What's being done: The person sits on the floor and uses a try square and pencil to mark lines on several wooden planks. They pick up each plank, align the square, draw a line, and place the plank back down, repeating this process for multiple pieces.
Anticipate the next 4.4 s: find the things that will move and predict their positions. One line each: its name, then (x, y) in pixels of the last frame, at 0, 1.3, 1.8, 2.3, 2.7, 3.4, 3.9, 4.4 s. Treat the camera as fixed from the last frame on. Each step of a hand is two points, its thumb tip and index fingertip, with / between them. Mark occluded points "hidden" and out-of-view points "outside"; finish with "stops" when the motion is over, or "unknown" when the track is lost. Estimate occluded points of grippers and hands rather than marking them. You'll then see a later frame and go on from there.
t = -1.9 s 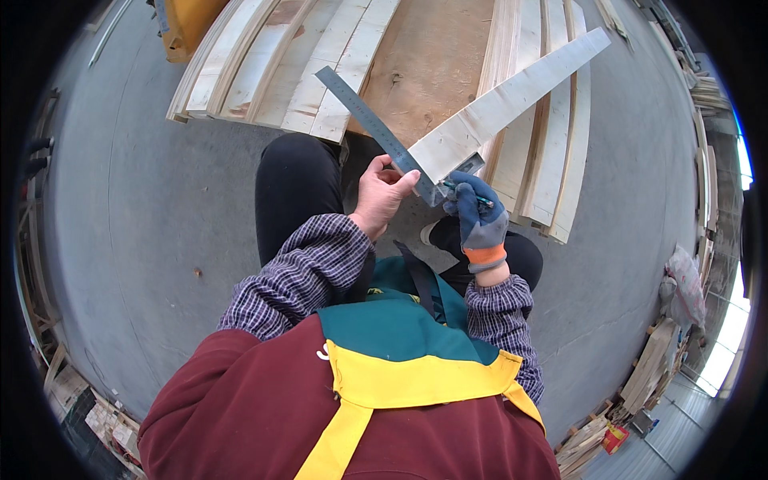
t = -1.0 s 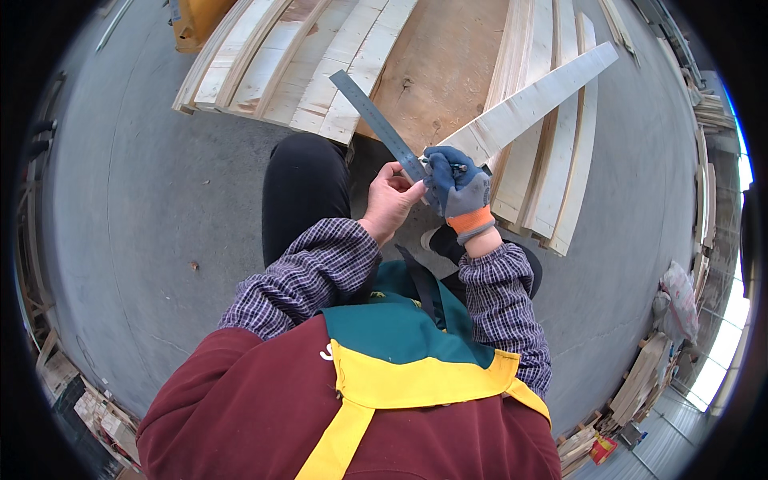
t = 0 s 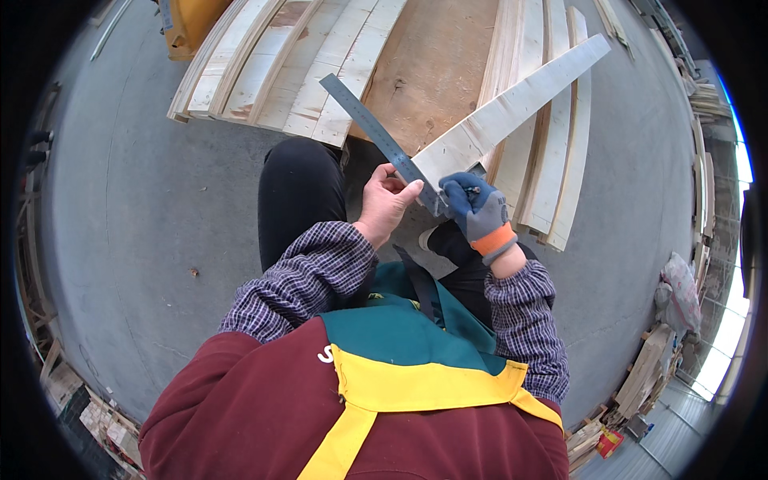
metal try square: (386, 144) (506, 145) (408, 155) (389, 175) (383, 165) stops
pale wooden plank: (516, 104) (527, 104) (501, 106) (511, 93) (514, 87) (509, 94) stops
left hand: (420, 184)/(407, 171) (418, 180)/(423, 187) (393, 176)/(431, 202) (413, 206)/(412, 190) (402, 194)/(402, 180) (408, 197)/(407, 180) stops
right hand: (446, 186)/(443, 184) (528, 228)/(531, 220) (475, 204)/(478, 191) (455, 203)/(465, 189) (441, 202)/(444, 190) stops

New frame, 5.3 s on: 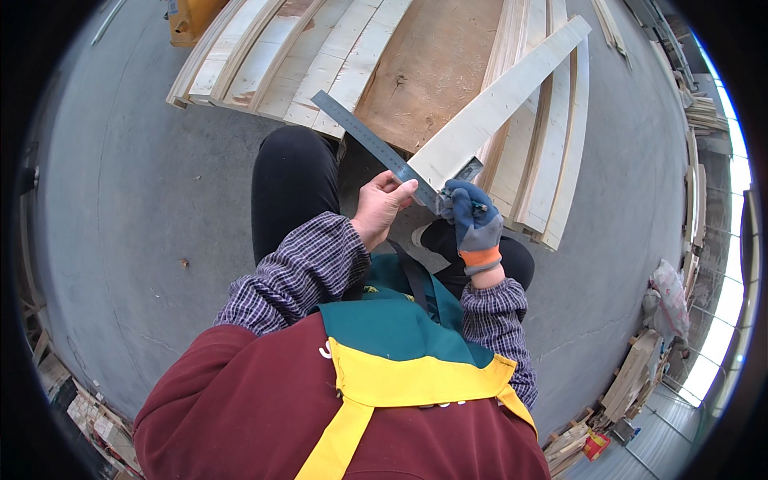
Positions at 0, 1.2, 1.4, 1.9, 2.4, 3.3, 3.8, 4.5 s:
metal try square: (382, 150) (381, 150) (380, 150) (382, 152) (466, 133) (548, 180) stops
green pencil: (470, 203) (456, 184) (430, 159) hidden hidden hidden (492, 175) (454, 178)
pale wooden plank: (504, 96) (504, 96) (505, 95) (504, 99) (521, 84) (526, 89) (512, 107) (482, 94)
left hand: (414, 182)/(412, 178) (415, 183)/(413, 180) (414, 183)/(411, 181) (412, 181)/(409, 177) (390, 163)/(399, 167) (400, 189)/(394, 187) (395, 234)/(391, 228) (393, 244)/(393, 240)
right hand: (458, 193)/(452, 184) (441, 180)/(439, 178) (416, 157)/(415, 155) (485, 176)/(489, 160) (513, 184)/(521, 182) (543, 223)/(564, 239) (460, 159)/(497, 159) (436, 163)/(466, 158)

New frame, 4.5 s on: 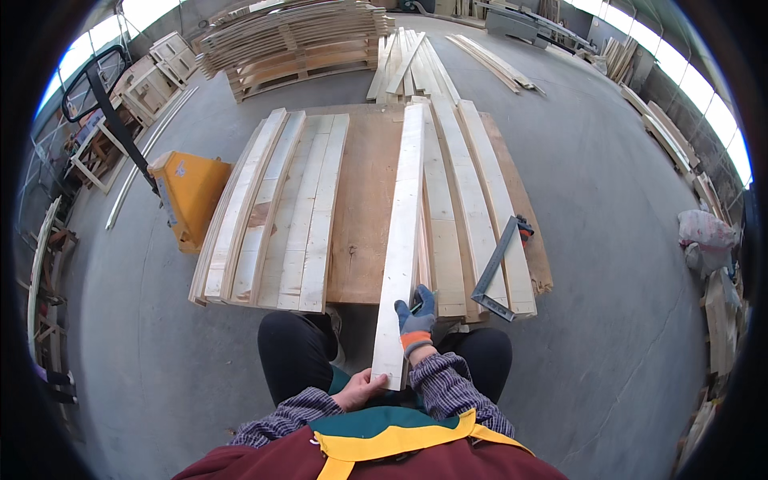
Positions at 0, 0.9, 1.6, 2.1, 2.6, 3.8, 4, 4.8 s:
green pencil: (416, 307) (452, 311) (441, 312) (447, 316) hidden hidden hidden hidden
pale wooden plank: (403, 234) (402, 224) (400, 211) stops
pale wooden plank: (324, 206) (324, 206) (324, 206) (323, 213) (288, 281) (437, 250) (445, 248) (440, 243)
left hand: (385, 376)/(389, 374) (403, 324)/(400, 332) (278, 273)/(279, 284) (316, 298)/(319, 303) (266, 399)/(245, 392) (389, 387)/(384, 376) (394, 364)/(394, 353) (384, 332)/(363, 311)
right hand: (396, 303)/(420, 288) (426, 318)/(445, 297) (419, 317)/(434, 296) (426, 320)/(440, 299) (314, 286)/(331, 278) (438, 251)/(448, 252) (459, 273)/(479, 263) (507, 300)/(503, 279)

